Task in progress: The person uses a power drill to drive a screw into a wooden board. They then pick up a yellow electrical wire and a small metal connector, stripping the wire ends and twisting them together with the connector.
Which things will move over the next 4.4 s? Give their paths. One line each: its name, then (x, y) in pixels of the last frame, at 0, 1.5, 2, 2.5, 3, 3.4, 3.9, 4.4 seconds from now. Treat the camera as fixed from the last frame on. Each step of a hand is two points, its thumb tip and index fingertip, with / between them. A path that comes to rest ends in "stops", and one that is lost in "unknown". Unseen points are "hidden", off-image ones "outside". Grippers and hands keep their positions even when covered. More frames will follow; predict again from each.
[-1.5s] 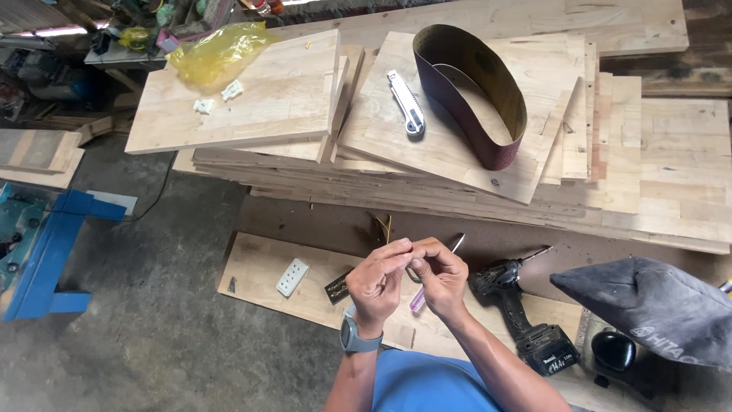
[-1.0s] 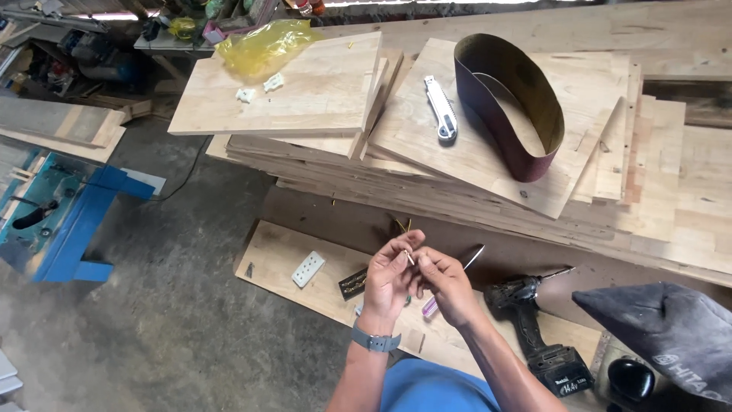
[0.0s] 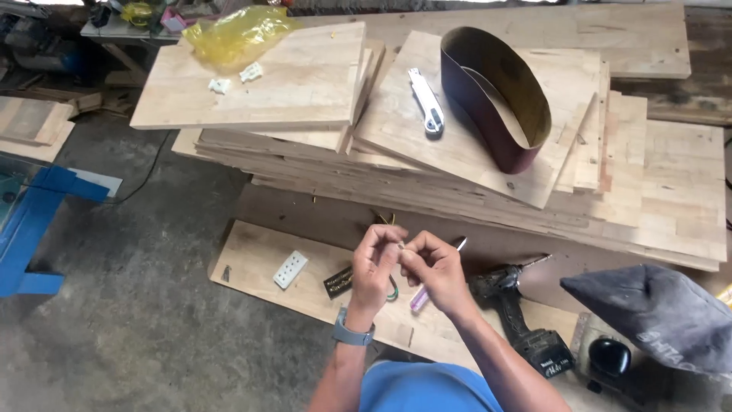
screwdriver with purple handle: (436, 278) (400, 226) (346, 140) (354, 143) (357, 142) (360, 142) (356, 143) (347, 146)
small metal connector: (401, 245) (312, 70) (306, 72) (307, 70) (314, 75) (319, 80) (319, 86) (316, 94)
left hand: (390, 239)/(401, 240) (310, 65)/(315, 69) (304, 64)/(309, 72) (306, 66)/(311, 73) (313, 69)/(316, 75) (317, 73)/(324, 76) (318, 79)/(323, 88) (315, 88)/(319, 97)
right hand: (402, 251)/(404, 259) (387, 255)/(392, 231) (351, 161)/(350, 144) (371, 150)/(349, 150) (370, 154)/(354, 161) (374, 150)/(363, 168) (355, 165)/(366, 162) (349, 167)/(362, 161)

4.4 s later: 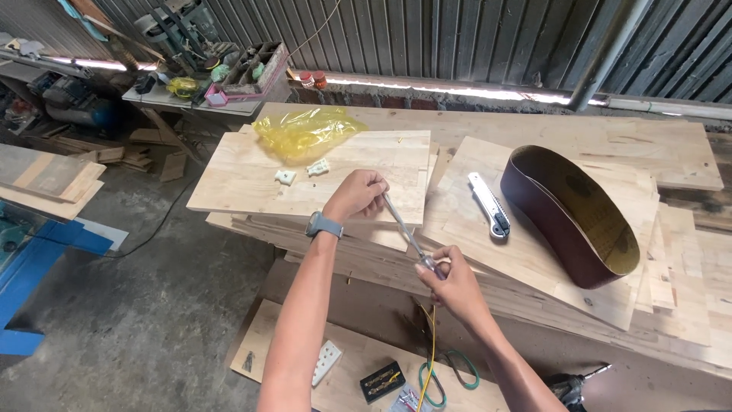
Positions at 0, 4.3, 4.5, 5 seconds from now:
screwdriver with purple handle: (416, 247) (497, 377) (493, 368) (497, 381)
left hand: (383, 187)/(386, 195) (323, 324)/(326, 316) (296, 389)/(294, 377) outside
right hand: (422, 271)/(431, 264) (502, 399)/(516, 370) (480, 367)/(480, 352) (371, 295)/(354, 278)

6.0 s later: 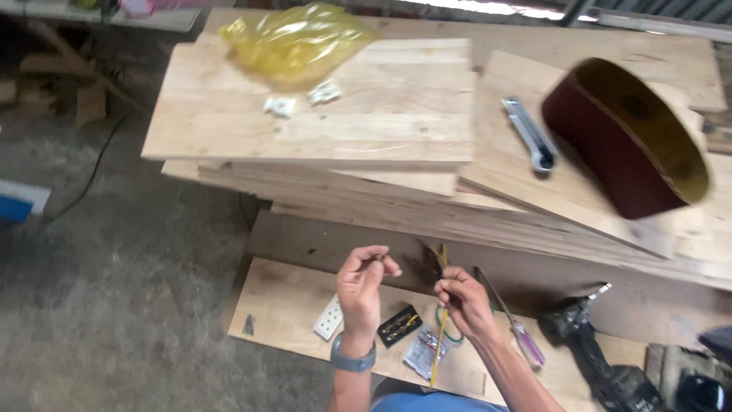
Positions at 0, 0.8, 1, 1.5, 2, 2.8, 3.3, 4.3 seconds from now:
small metal connector: (379, 259) (543, 288) (552, 286) (560, 286) (529, 295) hidden hidden (610, 286)
short yellow wire piece: (397, 238) (619, 314) (627, 311) (652, 318) (600, 310) hidden hidden (670, 305)
left hand: (379, 263)/(385, 252) (544, 290)/(544, 277) (555, 289)/(555, 284) (563, 291)/(561, 288) (520, 295)/(538, 291) (532, 300)/(534, 306) (565, 306)/(577, 312) (604, 284)/(619, 288)
right hand: (440, 284)/(442, 272) (558, 292)/(556, 284) (565, 288)/(561, 280) (587, 295)/(581, 290) (564, 286)/(556, 293) (550, 305)/(545, 303) (615, 312)/(605, 317) (634, 299)/(627, 295)

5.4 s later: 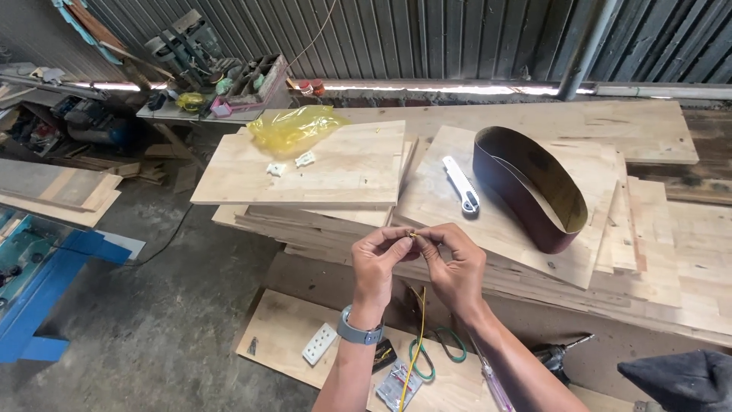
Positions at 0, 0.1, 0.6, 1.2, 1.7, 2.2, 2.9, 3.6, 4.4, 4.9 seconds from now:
long yellow electrical wire: (419, 346) (419, 346) (419, 346) (419, 346) (419, 346) (419, 346) (419, 346) (419, 355) (446, 385) (464, 382)
small metal connector: (409, 235) (411, 235) (395, 230) hidden hidden outside (345, 403) hidden hidden hidden
short yellow wire piece: (415, 235) (415, 235) (406, 224) (390, 185) (381, 162) stops
left hand: (410, 238)/(411, 230) (411, 238)/(412, 230) (390, 231)/(390, 223) (294, 185)/(293, 180) outside outside (345, 407)/(346, 399) (360, 351)/(363, 337) (423, 331)/(410, 335) (373, 293)/(383, 292)
right hand: (414, 235)/(412, 234) (416, 235)/(412, 235) (409, 224)/(408, 223) (401, 161)/(401, 161) (453, 209)/(447, 223) (432, 294)/(444, 311) (430, 301)/(443, 318) (410, 326)/(409, 317) (432, 339)/(435, 344) (457, 341)/(458, 344)

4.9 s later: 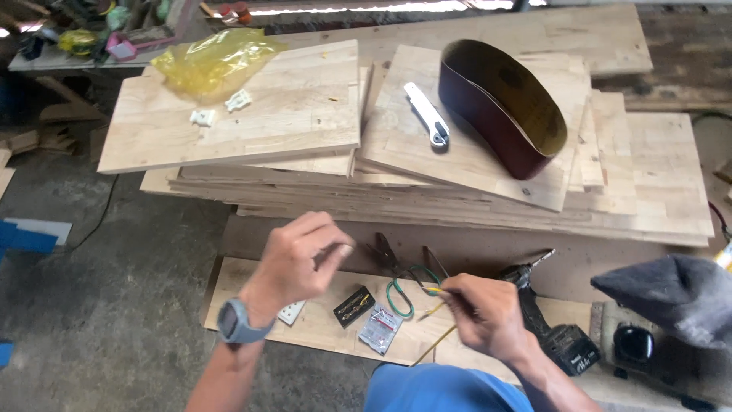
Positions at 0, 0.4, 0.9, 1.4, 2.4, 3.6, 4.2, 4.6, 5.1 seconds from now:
long yellow electrical wire: (451, 328) (444, 333) (441, 330) (439, 328) (457, 324) (467, 325) (456, 312) (459, 313) (455, 321)
left hand: (348, 255)/(359, 253) (421, 284)/(412, 283) (406, 277)/(404, 289) (391, 311)/(381, 312) (404, 258)/(405, 256) (432, 255)/(430, 262) (430, 258)/(432, 270) (398, 227)/(403, 228) (439, 254)/(438, 264)
right hand: (443, 292)/(444, 294) (432, 284)/(434, 288) (426, 286)/(426, 289) (454, 306)/(449, 310) (461, 290)/(457, 289) (468, 279)/(469, 276) (450, 268)/(451, 278) (466, 265)/(468, 274) (454, 269)/(452, 266)

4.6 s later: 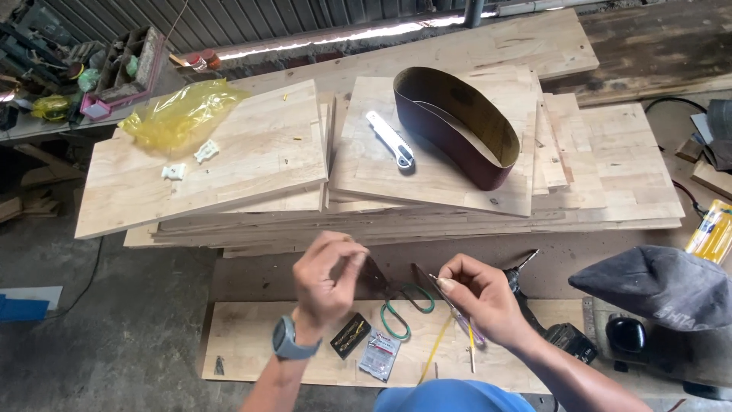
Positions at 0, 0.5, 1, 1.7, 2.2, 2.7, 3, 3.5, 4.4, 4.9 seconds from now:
long yellow electrical wire: (444, 328) (439, 339) (434, 330) (420, 337) (412, 333) (412, 333) (412, 334) (401, 328) (398, 334) (384, 337)
small metal connector: hidden hidden hidden (376, 256) (371, 256) (368, 256) (366, 261) (361, 273) (350, 285) (322, 282)
left hand: (367, 255)/(372, 255) (413, 274)/(412, 284) (386, 265)/(383, 272) (378, 260)/(378, 246) (371, 263)/(368, 250) (369, 263)/(366, 253) (365, 266)/(365, 260) (360, 267)/(361, 273) (344, 280)/(352, 287) (319, 275)/(326, 280)
right hand: (442, 280)/(445, 288) (430, 287)/(427, 284) (419, 274)/(421, 270) (391, 266)/(388, 261) (380, 263)/(379, 259) (377, 263)/(376, 262) (371, 271)/(371, 264) (364, 270)/(362, 275) (353, 284)/(354, 287) (328, 283)/(327, 284)

